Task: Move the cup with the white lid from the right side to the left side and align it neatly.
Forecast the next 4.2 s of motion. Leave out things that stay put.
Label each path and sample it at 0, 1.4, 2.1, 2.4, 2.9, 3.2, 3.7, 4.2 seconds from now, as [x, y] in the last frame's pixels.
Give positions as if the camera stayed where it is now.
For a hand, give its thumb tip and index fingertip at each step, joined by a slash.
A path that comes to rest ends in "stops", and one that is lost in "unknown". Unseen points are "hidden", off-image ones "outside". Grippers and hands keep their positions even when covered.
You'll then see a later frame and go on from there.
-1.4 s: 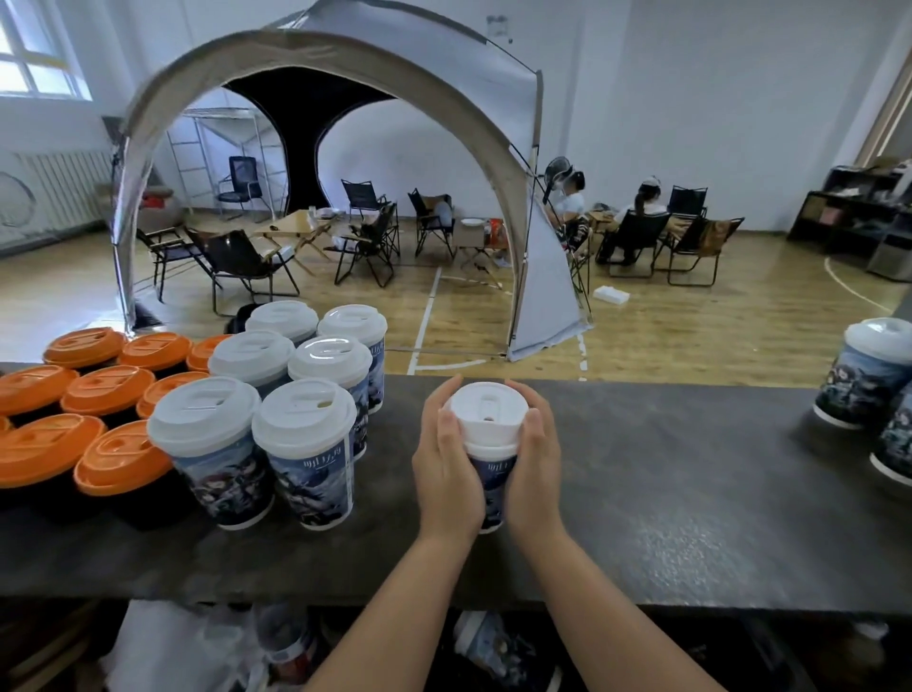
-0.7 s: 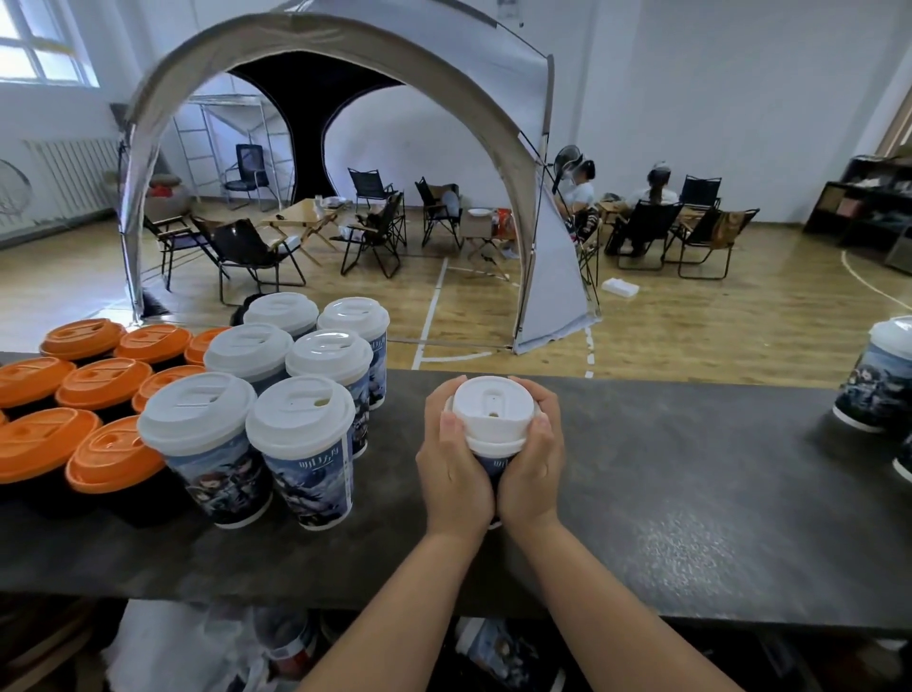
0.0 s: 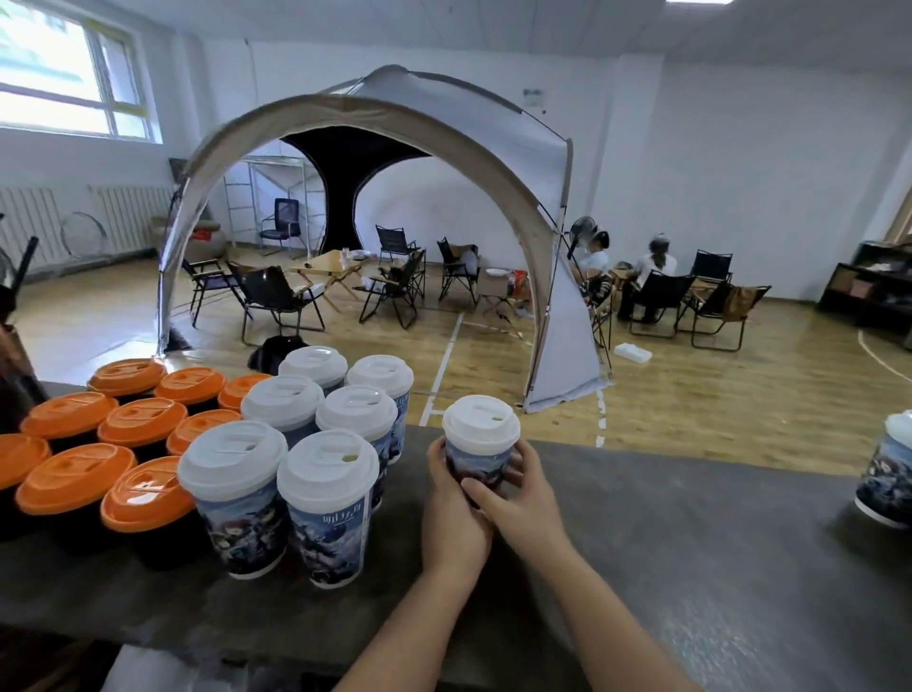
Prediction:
blue printed cup with white lid: [480, 449] [453, 409] stops
blue printed cup with white lid: outside outside outside outside [699, 523] [564, 549] [512, 527] [495, 511]
left hand: [495, 486]/[459, 441] [564, 474]/[570, 464] outside [878, 481]/[901, 511] [539, 452]/[563, 448] [466, 473]/[458, 435] [450, 463]/[471, 440] [453, 465]/[468, 444]
right hand: [465, 485]/[501, 432] [675, 507]/[666, 493] outside outside [613, 455]/[579, 446] [530, 464]/[521, 431] [524, 468]/[503, 443] [524, 458]/[503, 444]

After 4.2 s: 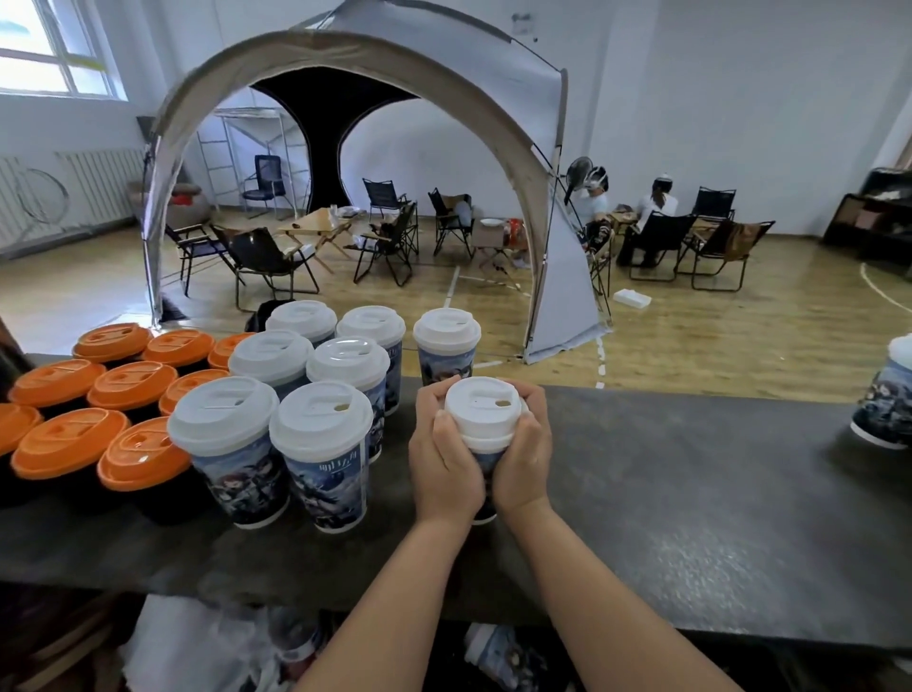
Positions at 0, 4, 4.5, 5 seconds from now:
blue printed cup with white lid: [483, 442] [445, 410] [438, 402] [441, 410]
left hand: [447, 409]/[462, 388] [430, 433]/[405, 397] [423, 440]/[407, 399] [390, 458]/[402, 427]

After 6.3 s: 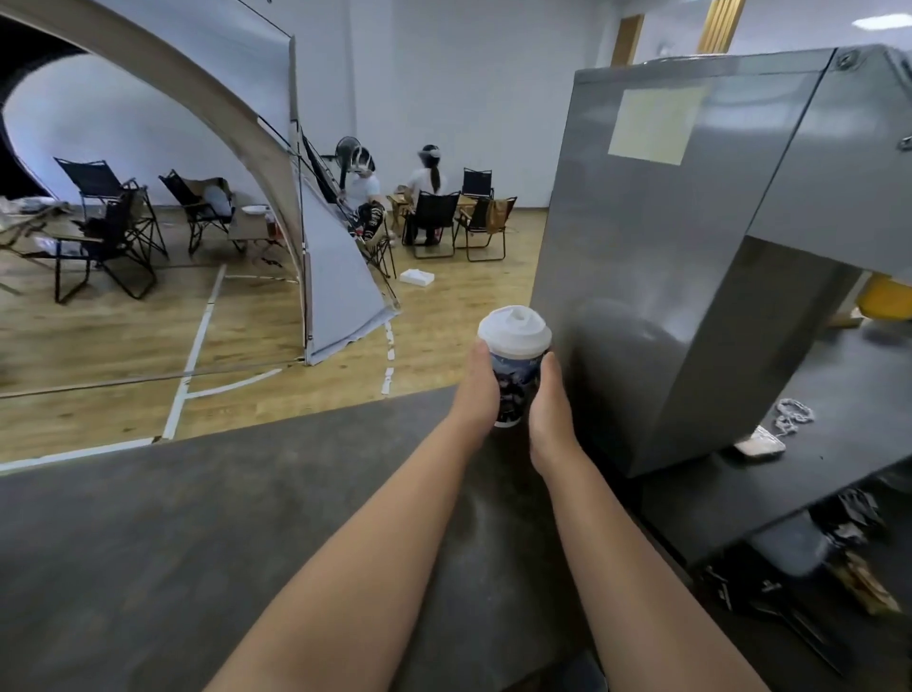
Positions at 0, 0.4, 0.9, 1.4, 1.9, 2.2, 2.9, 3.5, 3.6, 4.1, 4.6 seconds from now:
blue printed cup with white lid: [514, 365] [287, 458] outside outside [27, 592] [13, 603] [13, 618] [32, 592] [27, 590] [18, 588] [31, 585]
left hand: [486, 333]/[510, 340] [181, 452]/[252, 438] outside outside outside outside outside outside outside outside outside
right hand: [543, 355]/[523, 344] [273, 489]/[300, 431] outside outside outside outside outside outside outside outside outside

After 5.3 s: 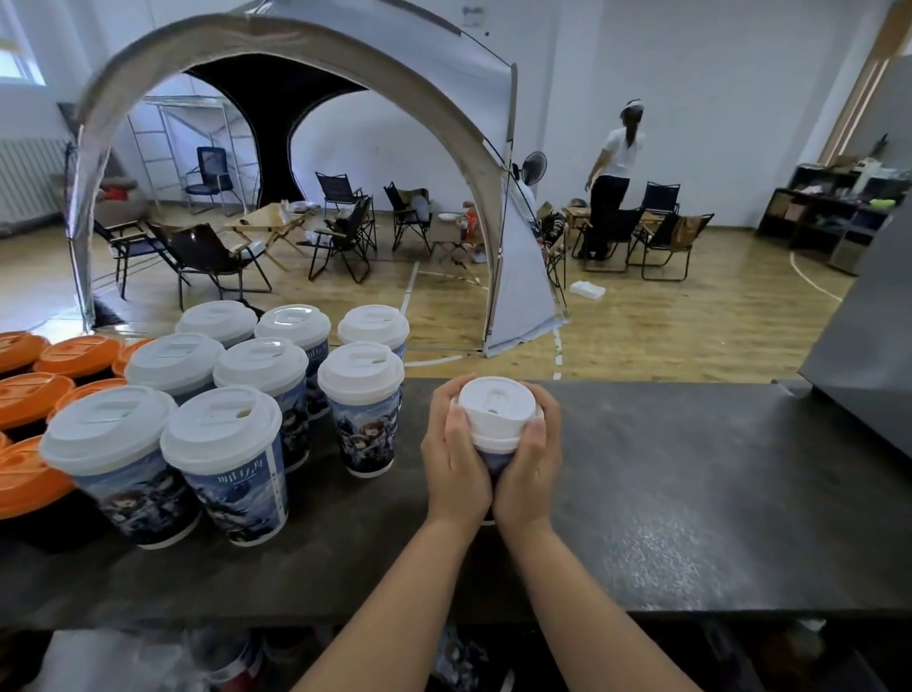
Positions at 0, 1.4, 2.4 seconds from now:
blue printed cup with white lid: [496, 438] [416, 479] [346, 469]
left hand: [457, 401]/[479, 383] [392, 502]/[376, 457] [319, 511]/[298, 478]
right hand: [538, 412]/[519, 390] [461, 466]/[436, 459] [409, 453]/[381, 444]

